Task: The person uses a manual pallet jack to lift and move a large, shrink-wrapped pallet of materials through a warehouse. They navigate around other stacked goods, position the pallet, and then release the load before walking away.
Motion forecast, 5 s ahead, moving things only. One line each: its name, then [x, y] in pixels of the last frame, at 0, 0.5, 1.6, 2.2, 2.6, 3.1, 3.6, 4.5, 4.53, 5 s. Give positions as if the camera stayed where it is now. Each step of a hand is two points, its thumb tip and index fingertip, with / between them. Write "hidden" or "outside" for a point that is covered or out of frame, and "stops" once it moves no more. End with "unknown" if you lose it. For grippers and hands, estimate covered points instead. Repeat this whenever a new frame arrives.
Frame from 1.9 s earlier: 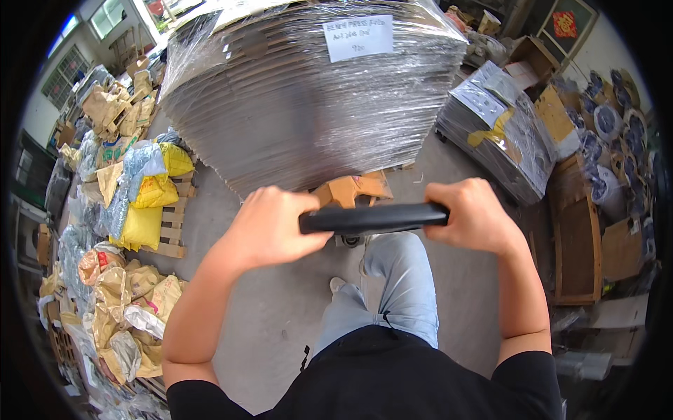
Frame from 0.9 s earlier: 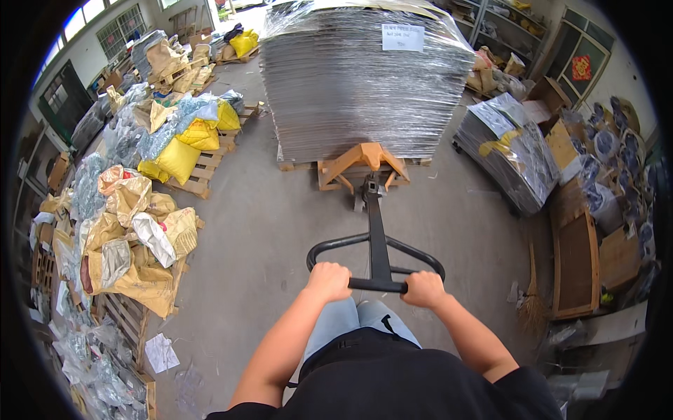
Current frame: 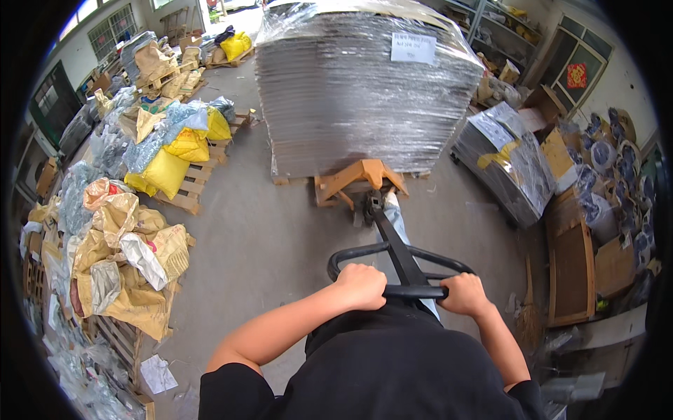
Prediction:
orange manual pallet jack with black handle: [371, 176] [386, 253] outside outside hidden hidden hidden hidden hidden hidden
left hand: [376, 299]/[374, 291] [356, 388]/[349, 379] outside unknown
right hand: [442, 297]/[447, 294] [427, 383]/[434, 377] outside unknown

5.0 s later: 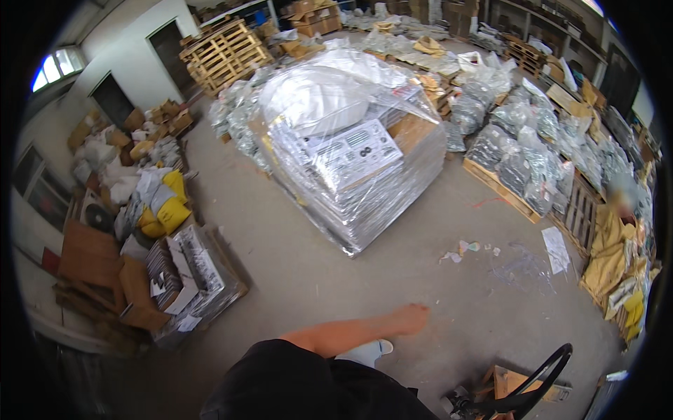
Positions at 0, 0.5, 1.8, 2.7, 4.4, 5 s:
orange manual pallet jack with black handle: [503, 391] [493, 418] outside outside [469, 361] [470, 342]
left hand: [427, 325]/[428, 320] [276, 374]/[273, 373] [525, 355]/[534, 352] [431, 365]/[428, 343] outside [465, 414]/[465, 397]
right hand: [514, 413]/[504, 419] [523, 384]/[517, 393] [464, 396]/[458, 393] [381, 379]/[382, 379] [366, 405]/[365, 401] outside

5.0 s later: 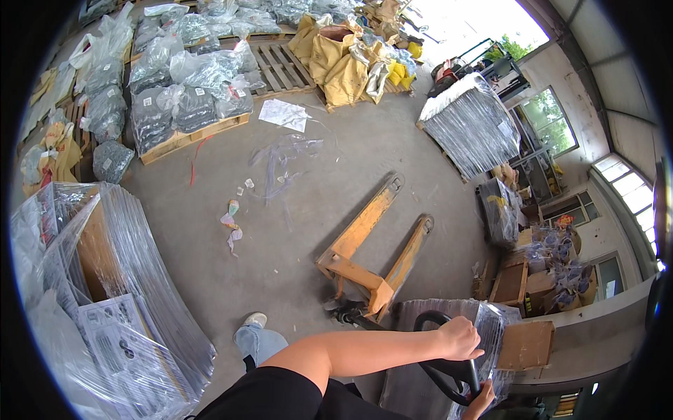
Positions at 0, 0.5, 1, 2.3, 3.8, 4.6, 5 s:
orange manual pallet jack with black handle: [374, 294] [394, 298] [425, 342] [455, 331] [448, 335] stops
left hand: [480, 352]/[461, 343] [470, 351]/[453, 345] [482, 337]/[479, 331] [476, 313]/[469, 306] [470, 320]/[464, 312] stops
right hand: [483, 383]/[485, 380] [487, 386]/[470, 390] [486, 368]/[476, 371] [501, 349]/[492, 356] [496, 358]/[487, 360] stops

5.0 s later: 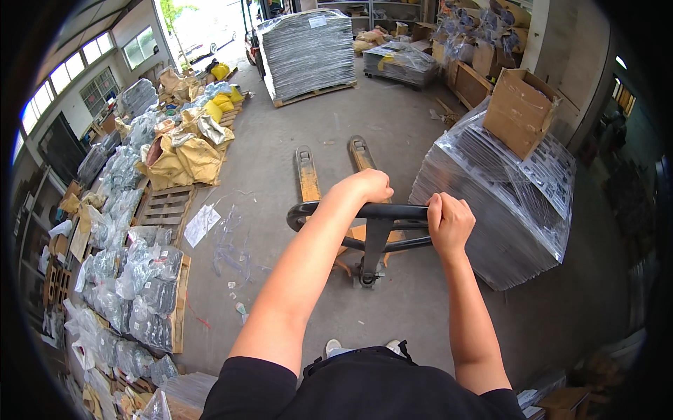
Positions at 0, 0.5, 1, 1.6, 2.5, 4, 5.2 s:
orange manual pallet jack with black handle: [369, 235] [370, 235] [369, 236] [368, 235] [365, 236] [470, 333] outside
left hand: [390, 193]/[382, 192] [390, 192]/[382, 192] [391, 193]/[383, 192] [390, 193]/[383, 192] [386, 193]/[380, 193] outside unknown
right hand: [437, 195]/[439, 212] [437, 195]/[440, 212] [437, 195]/[439, 210] [437, 195]/[439, 210] [434, 196]/[435, 210] outside outside

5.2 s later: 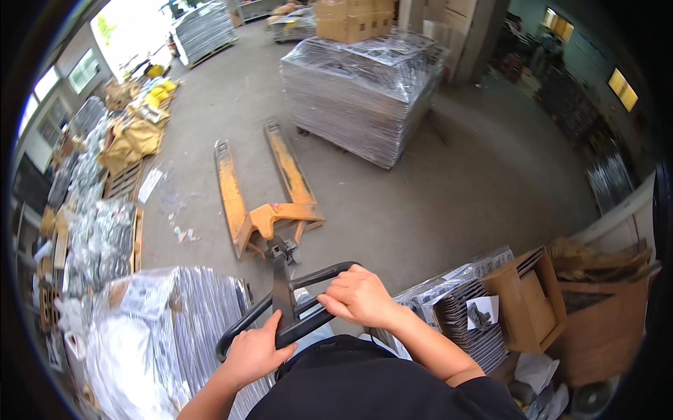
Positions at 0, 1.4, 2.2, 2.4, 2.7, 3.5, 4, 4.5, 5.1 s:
orange manual pallet jack with black handle: [266, 223] [276, 418] outside outside outside outside outside stops
left hand: [296, 348]/[274, 314] outside outside outside outside unknown
right hand: [322, 299]/[340, 303] outside outside outside outside unknown

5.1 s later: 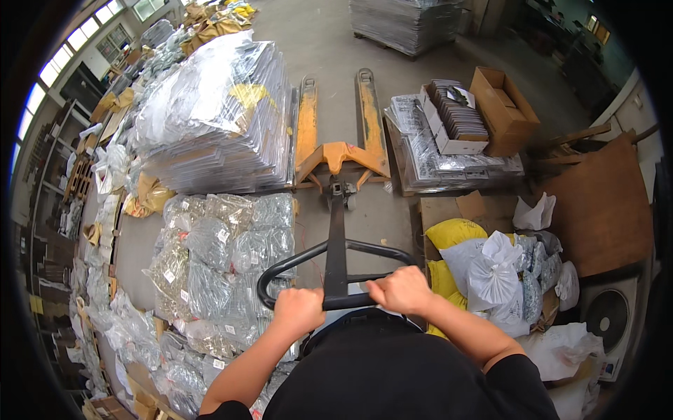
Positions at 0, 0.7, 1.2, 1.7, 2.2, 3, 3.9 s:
orange manual pallet jack with black handle: [335, 159] [342, 190] [349, 157] [354, 141] [336, 104] [310, 41] [339, 21]
left hand: [319, 305]/[314, 301] [346, 322]/[343, 319] [372, 318]/[371, 318] [375, 272]/[372, 269] [262, 120]/[254, 116] [265, 32]/[262, 36] [271, 13]/[270, 19]
right hand: [370, 286]/[385, 294] [393, 303]/[407, 307] [425, 289]/[434, 295] [426, 237]/[434, 245] [376, 93]/[387, 83] [341, 34]/[348, 36] [338, 15]/[342, 12]

